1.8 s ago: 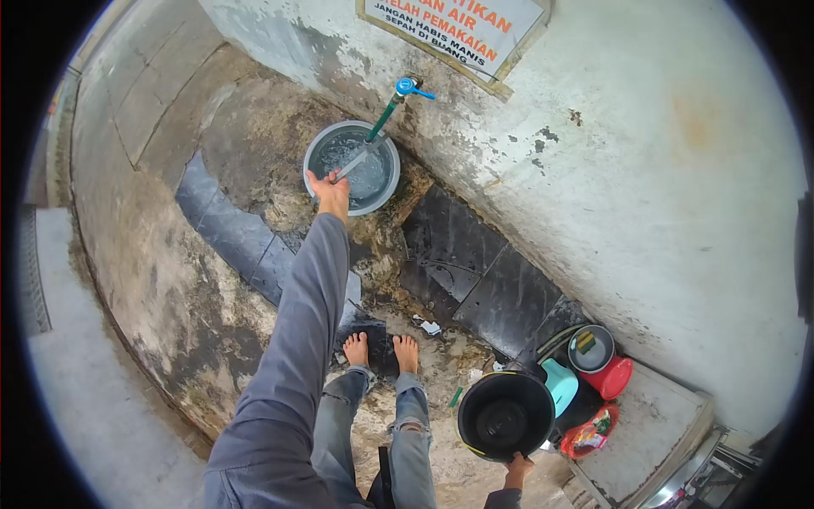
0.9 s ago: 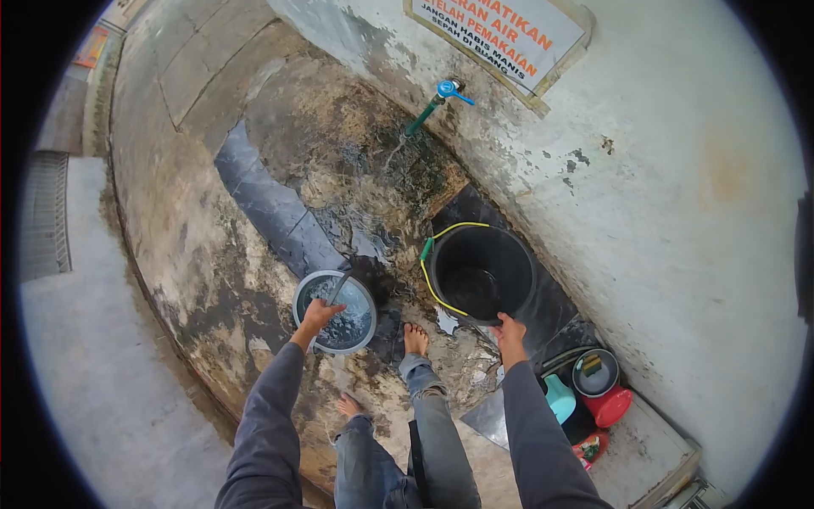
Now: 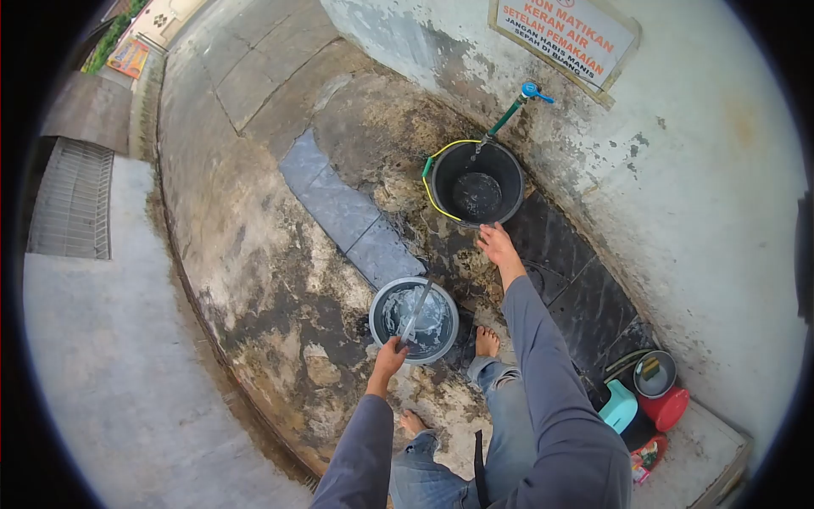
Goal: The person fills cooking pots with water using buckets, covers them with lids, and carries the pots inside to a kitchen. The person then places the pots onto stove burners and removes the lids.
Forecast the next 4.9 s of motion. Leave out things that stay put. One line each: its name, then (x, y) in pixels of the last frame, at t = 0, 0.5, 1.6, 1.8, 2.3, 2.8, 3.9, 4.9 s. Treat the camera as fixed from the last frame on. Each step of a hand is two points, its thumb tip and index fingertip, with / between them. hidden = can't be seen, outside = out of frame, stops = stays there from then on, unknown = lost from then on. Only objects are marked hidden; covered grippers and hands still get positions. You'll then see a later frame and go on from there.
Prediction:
gray plastic bucket: (413, 321) (403, 332) outside outside outside outside hidden hidden
left hand: (405, 349)/(401, 341) (379, 419)/(380, 409) outside/(283, 502) (246, 490)/(245, 480) outside outside unknown
right hand: (480, 226)/(492, 222) (416, 330)/(412, 337) (468, 508)/outside outside outside outside unknown

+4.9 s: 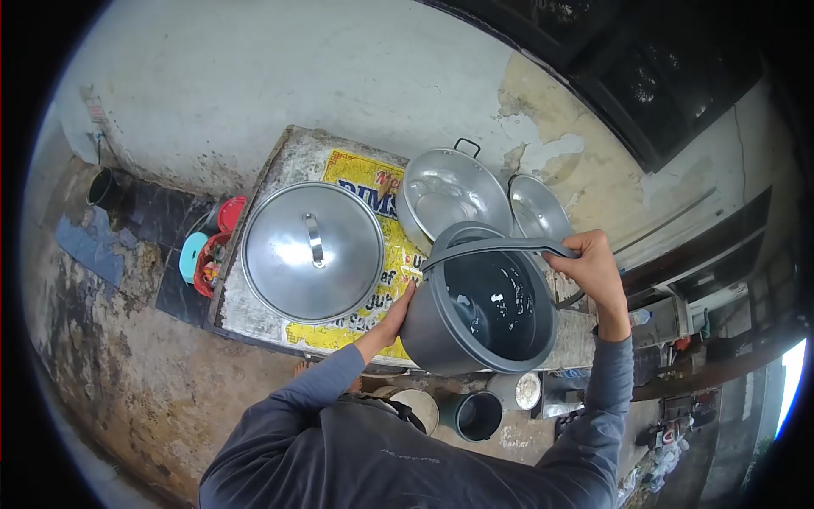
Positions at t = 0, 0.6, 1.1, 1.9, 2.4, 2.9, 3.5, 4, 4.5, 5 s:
gray plastic bucket: (481, 303) (495, 280) (493, 282) (487, 284) (485, 282) (489, 265) (486, 256) (468, 244) (476, 228) (486, 228)
left hand: (413, 282)/(428, 291) (425, 270)/(444, 284) (422, 273)/(444, 292) (421, 276)/(446, 300) (425, 277)/(451, 301) (431, 272)/(461, 302) (433, 268)/(468, 297) (430, 269)/(471, 296) (444, 255)/(483, 299) (456, 272)/(502, 307)
right hand: (551, 258)/(564, 267) (552, 204)/(561, 213) (542, 200)/(557, 210) (530, 189)/(541, 193) (526, 185)/(537, 187) (520, 182)/(532, 183) (515, 181)/(525, 180) (488, 162)/(498, 156) (493, 148)/(499, 139) (470, 148)/(472, 140)

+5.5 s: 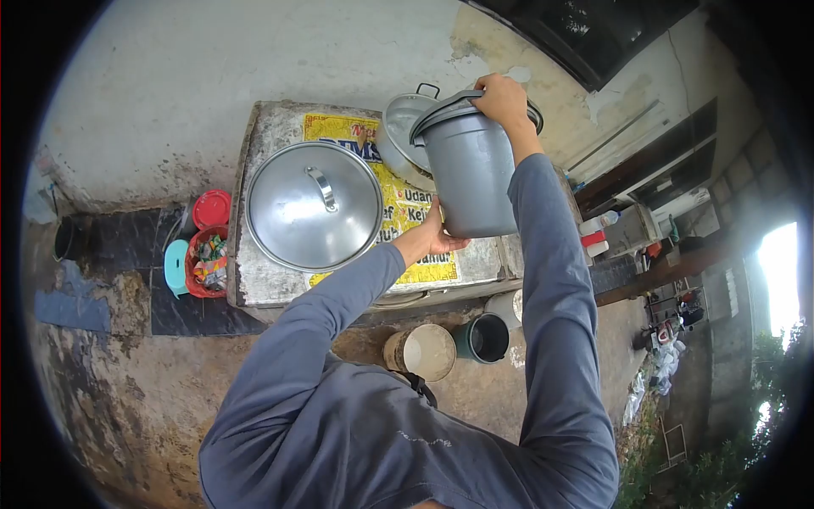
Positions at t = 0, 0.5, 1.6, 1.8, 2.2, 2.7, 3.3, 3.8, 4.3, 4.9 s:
gray plastic bucket: (474, 168) (395, 281) (181, 365) (149, 341) (110, 303) (101, 293) stops
domed steel lid with metal handle: (314, 206) (314, 206) (314, 206) (314, 206) (314, 206) (314, 206) (314, 206) (314, 206) (314, 206) (344, 137)
left hand: (436, 196)/(463, 226) (347, 341)/(363, 343) outside outside (130, 482)/(138, 486) (127, 492)/(133, 495) (140, 494)/(142, 492) (127, 435)/(128, 430) (183, 421)/(184, 416) (206, 329)/(206, 327)
right hand: (477, 100)/(479, 90) (450, 325)/(450, 311) (130, 371)/(130, 360) (104, 340)/(105, 332) (80, 304)/(80, 301) (82, 312)/(82, 304) (175, 397)/(179, 392) (256, 377)/(258, 372) (307, 188)/(321, 174) (392, 85)/(389, 80)

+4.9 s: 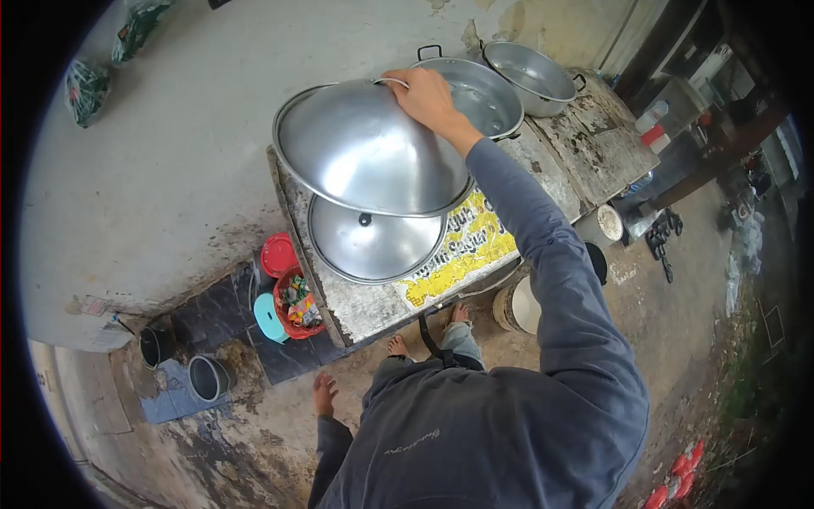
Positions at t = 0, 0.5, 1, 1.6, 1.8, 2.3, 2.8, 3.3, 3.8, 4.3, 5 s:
domed steel lid with metal handle: (374, 148) (457, 92) (459, 104) (458, 101) (461, 98) (458, 101) (466, 106) (478, 134) (492, 169) (487, 190) (492, 199)
steel lid with black handle: (376, 235) (376, 235) (372, 225) (358, 203) (351, 194) stops
aluminum pot with black side handles: (473, 99) (473, 99) (473, 99) (473, 99) (465, 104) (463, 108) (468, 112) (481, 137) (494, 172) (496, 190) (504, 197)
left hand: (324, 376)/(323, 372) (359, 391)/(356, 389) (430, 259)/(417, 240) (414, 237)/(399, 205) (399, 231)/(387, 199) (442, 205)/(436, 193) (492, 119)/(476, 98) (529, 121)/(502, 87) (539, 152)/(529, 125) (469, 107)/(451, 100) (475, 131)/(467, 117)
right hand: (396, 82)/(390, 77) (465, 47)/(462, 42) (470, 63)/(465, 57) (467, 80)/(472, 58) (506, 105)/(536, 97) (514, 130)/(511, 129) (519, 135)/(518, 138) (540, 173)/(539, 177) (565, 212)/(564, 216) (577, 227)/(573, 234) (575, 231)/(583, 238)

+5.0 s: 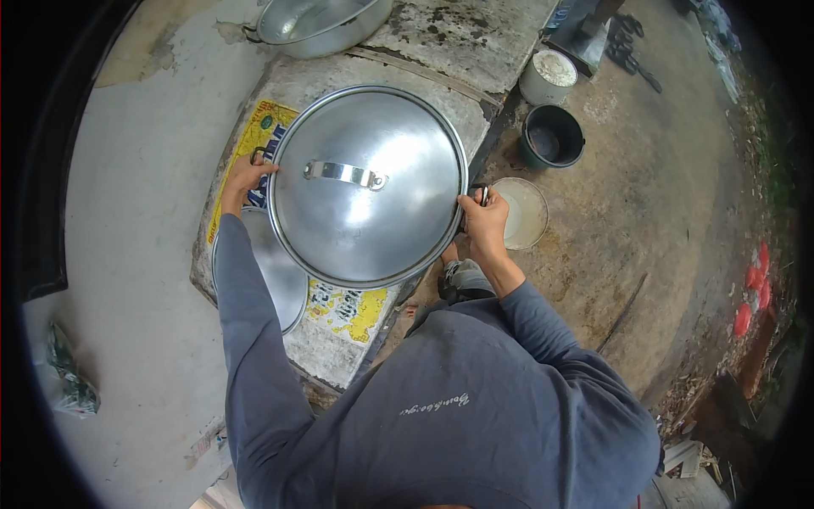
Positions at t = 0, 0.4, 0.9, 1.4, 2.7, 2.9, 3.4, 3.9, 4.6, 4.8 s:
domed steel lid with metal handle: (368, 186) (377, 194) (384, 203) (402, 215) (700, 278) (719, 247) (743, 165) (738, 96) (714, 30) (704, 14)
aluminum pot with black side handles: (368, 191) (379, 196) (383, 200) (394, 204) (675, 271) (696, 247) (726, 171) (728, 105) (708, 39) (699, 22)
left hand: (276, 167)/(255, 167) (257, 180)/(257, 199) (288, 207)/(272, 209) (268, 184)/(273, 202) (682, 189)/(677, 201) (708, 167)/(706, 177) (721, 107)/(722, 113) (714, 53)/(715, 58) (688, 0)/(691, 5) outside
right hand: (462, 197)/(478, 202) (482, 175)/(494, 181) (484, 171)/(499, 178) (523, 170)/(508, 191) (720, 326)/(714, 332) (733, 304)/(729, 308) (762, 217)/(760, 221) unknown

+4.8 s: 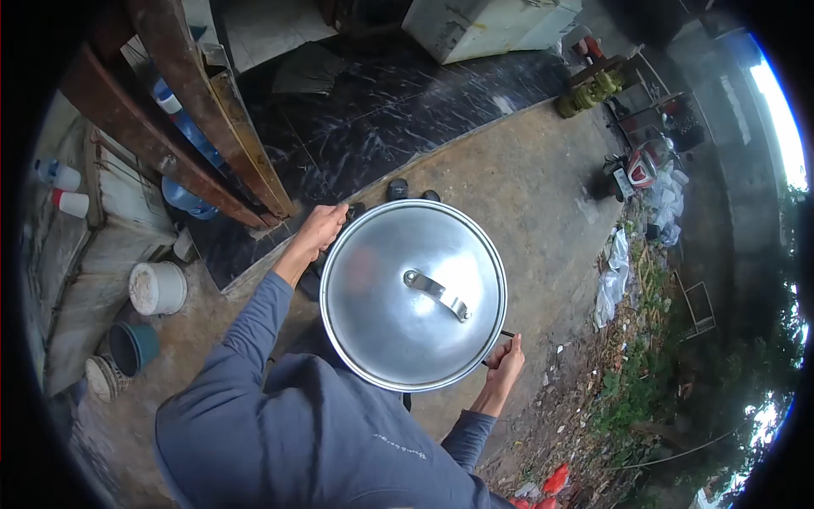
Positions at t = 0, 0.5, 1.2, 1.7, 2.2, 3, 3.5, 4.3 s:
domed steel lid with metal handle: (413, 295) (437, 128) (387, 6) outside outside outside outside outside
aluminum pot with black side handles: (413, 298) (438, 130) (388, 7) outside outside outside outside outside
left hand: (345, 204)/(340, 225) (351, 90)/(353, 104) (314, 0)/(317, 7) outside outside outside outside outside
right hand: (521, 342)/(510, 356) (527, 133)/(527, 147) (460, 5)/(465, 11) outside outside outside outside outside

